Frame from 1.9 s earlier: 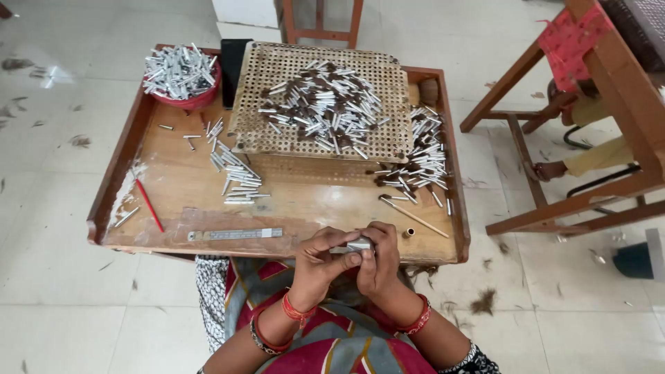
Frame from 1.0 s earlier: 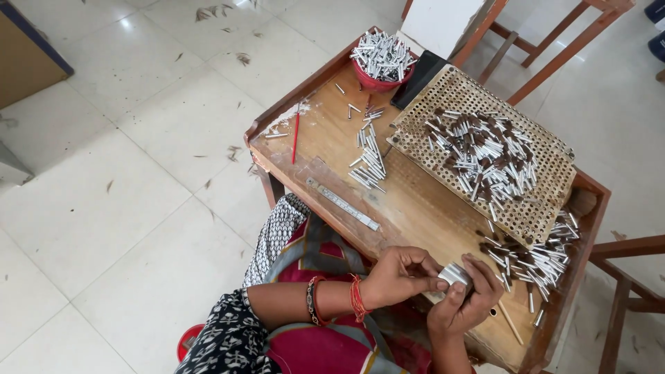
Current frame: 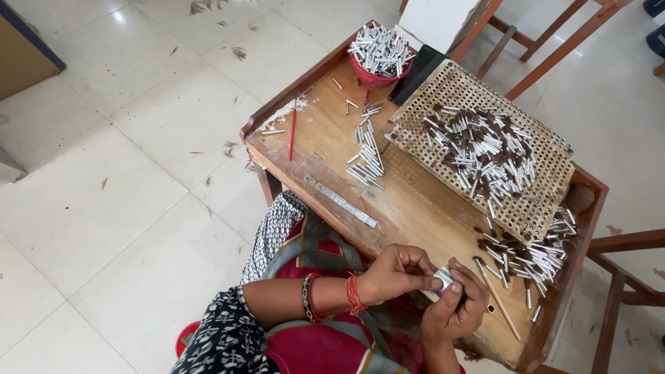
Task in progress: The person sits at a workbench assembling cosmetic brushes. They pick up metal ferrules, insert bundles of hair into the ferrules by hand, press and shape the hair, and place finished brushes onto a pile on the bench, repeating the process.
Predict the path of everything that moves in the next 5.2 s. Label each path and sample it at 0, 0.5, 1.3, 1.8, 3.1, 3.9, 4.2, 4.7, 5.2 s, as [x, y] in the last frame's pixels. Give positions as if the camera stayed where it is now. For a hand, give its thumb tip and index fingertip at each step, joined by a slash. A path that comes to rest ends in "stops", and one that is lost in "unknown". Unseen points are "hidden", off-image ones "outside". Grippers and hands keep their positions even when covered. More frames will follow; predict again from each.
silver bundle wrapper: [444, 279] [453, 286] [449, 280] [445, 279] [457, 275] [462, 372] hidden hidden hidden
large bundle of brown hair: hidden hidden [468, 297] [466, 296] [483, 297] outside outside outside outside
left hand: [435, 283]/[431, 278] [439, 299]/[436, 283] [439, 292]/[438, 281] [436, 288]/[432, 282] [440, 283]/[435, 276] [448, 367]/[454, 361] outside [499, 316]/[515, 293] [508, 324]/[521, 304]
right hand: [456, 282]/[458, 272] [475, 288]/[473, 278] [467, 287]/[465, 280] [463, 283]/[464, 278] [480, 282]/[482, 277] outside outside outside outside

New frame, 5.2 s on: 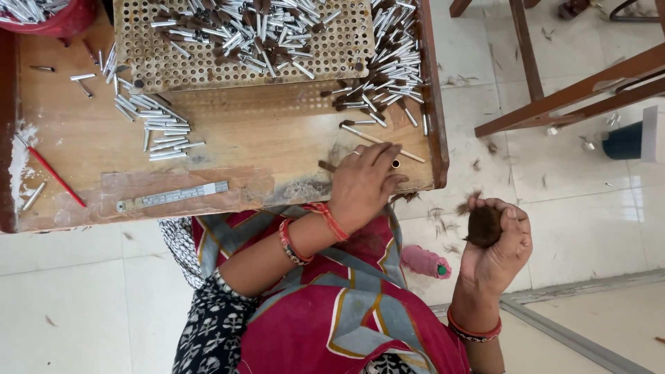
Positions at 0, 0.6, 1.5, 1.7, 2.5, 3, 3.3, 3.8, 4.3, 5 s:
large bundle of brown hair: [483, 225] [483, 223] [464, 208] [465, 211] [492, 169] [483, 199] [490, 210] [474, 248] [377, 208] [297, 170]
small brown hair tuft: [326, 166] [326, 166] [326, 166] [326, 166] [326, 166] [326, 166] [326, 166] [326, 166] [325, 194] hidden
left hand: [401, 176]/[399, 148] [352, 161]/[348, 157] [204, 272]/[201, 266] [171, 305]/[173, 309] [212, 307]/[216, 304] [201, 271]/[195, 270] [219, 237]/[211, 216] [308, 199]/[319, 181] [329, 195]/[320, 190] [263, 170]/[274, 139]
right hand: [511, 212]/[502, 210] [509, 209]/[500, 207] [488, 192]/[481, 190] [489, 197]/[480, 196] [500, 140]/[482, 139] [504, 190]/[497, 194] [516, 199]/[509, 198] [507, 234]/[497, 233] [391, 186]/[384, 186] [292, 153]/[294, 153]

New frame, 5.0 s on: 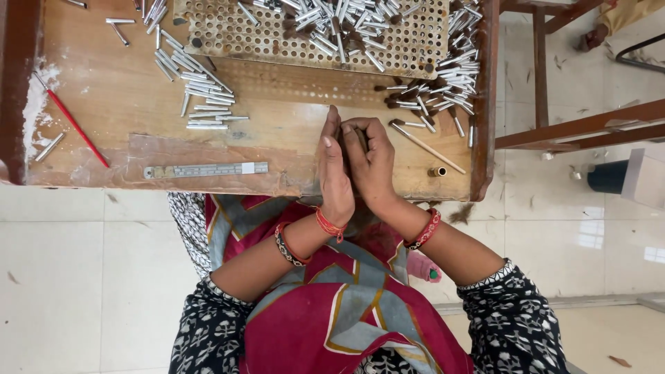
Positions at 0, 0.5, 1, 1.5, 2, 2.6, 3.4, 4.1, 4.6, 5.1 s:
large bundle of brown hair: [351, 148] [369, 150] [378, 149] [379, 152] [375, 159] [375, 160] [374, 136] [378, 134] [370, 140] [373, 138]
left hand: [325, 141]/[332, 110] [347, 154]/[351, 113] [355, 160]/[362, 113] [356, 158]/[364, 111] [374, 181]/[380, 135] [368, 172]/[379, 142] [374, 175]/[370, 136] [381, 165]/[360, 121] [347, 161]/[349, 116] [350, 179]/[356, 133]
right hand: [349, 129]/[348, 129] [396, 139]/[376, 117] [380, 177]/[395, 115] [383, 177]/[380, 140] [383, 179]/[385, 147] [384, 180]/[383, 151] [379, 128]/[380, 98] [427, 154]/[409, 115] [417, 165]/[412, 113] [382, 182]/[377, 134]

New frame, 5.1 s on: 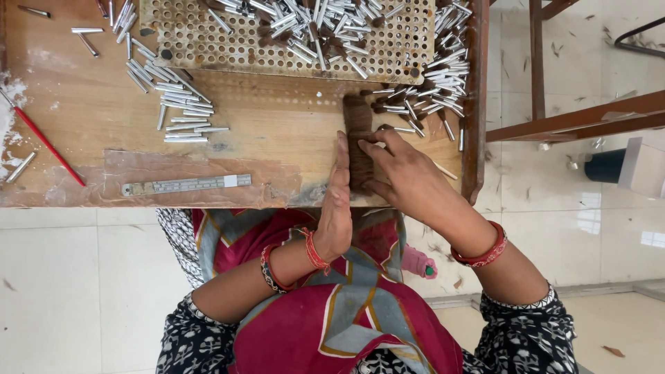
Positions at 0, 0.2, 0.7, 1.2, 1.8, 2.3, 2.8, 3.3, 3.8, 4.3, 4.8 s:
large bundle of brown hair: [359, 143] [358, 145] [359, 135] [360, 136] [360, 132] [356, 130] [355, 117] [349, 123] [355, 134] [350, 133] [355, 143]
left hand: [336, 189]/[341, 140] [336, 186]/[342, 140] [347, 162]/[340, 123] [357, 177]/[362, 150] [355, 176]/[361, 155] [357, 175]/[357, 144] [360, 159]/[354, 111] [355, 200]/[350, 183] [341, 183]/[337, 167] [332, 200]/[328, 146] [337, 187]/[328, 132]
right hand: [371, 187]/[363, 139] [371, 186]/[363, 134] [369, 183]/[369, 154] [370, 184]/[372, 159] [369, 186]/[375, 161] [425, 200]/[437, 168] [416, 218]/[419, 184] [387, 218]/[384, 185] [369, 203]/[367, 176] [366, 208]/[369, 190] [411, 180]/[393, 127]

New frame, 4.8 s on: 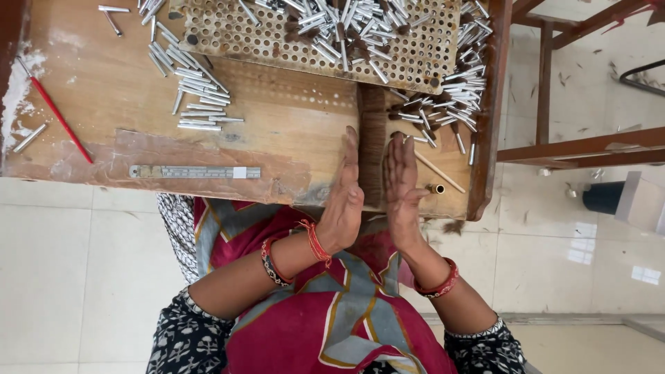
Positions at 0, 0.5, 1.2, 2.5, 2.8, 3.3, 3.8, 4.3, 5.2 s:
large bundle of brown hair: [372, 148] [386, 154] [375, 136] stops
left hand: [355, 187]/[350, 133] [376, 173]/[361, 126] [320, 203]/[327, 140] [374, 177]/[381, 100] [374, 175]/[377, 95] [375, 177]/[382, 96] [374, 184]/[385, 99] [374, 186]/[391, 107] [341, 187]/[340, 167]
right hand: [426, 188]/[410, 136] [428, 180]/[414, 129] [442, 243]/[433, 150] [403, 211]/[380, 193] [402, 209]/[378, 193] [403, 207]/[378, 188] [380, 201]/[376, 191] [381, 199]/[378, 192] [373, 215]/[368, 201]

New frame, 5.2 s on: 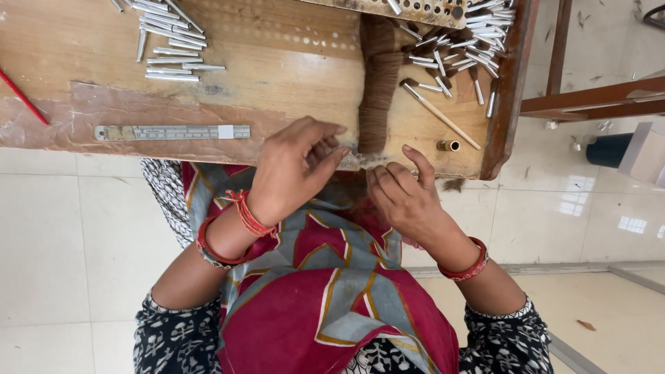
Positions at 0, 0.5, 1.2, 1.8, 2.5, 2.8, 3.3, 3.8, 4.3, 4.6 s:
small brass shaping cup: [449, 145] [449, 145] [449, 145] [449, 145] [456, 145] [456, 170] [374, 186] [364, 188] [355, 187] [368, 173]
small brown hair tuft: hidden [372, 187] [383, 192] [393, 206] [462, 188] [455, 180] [382, 183] [374, 188] [369, 186] [382, 176]
left hand: [341, 154]/[340, 130] [363, 191]/[363, 186] [363, 190]/[362, 185] [391, 209]/[392, 211] [442, 159]/[450, 130] [434, 181]/[454, 156] [359, 192]/[363, 176] [353, 195]/[357, 178] [345, 197]/[348, 164] [333, 186]/[331, 156]
right hand: [376, 184]/[371, 170] [380, 197]/[379, 189] [396, 219]/[403, 213] [395, 212]/[402, 203] [462, 193]/[467, 191] [462, 188]/[467, 185] [388, 188]/[387, 180] [367, 206]/[374, 174] [365, 204]/[376, 171] [367, 178]/[370, 161]

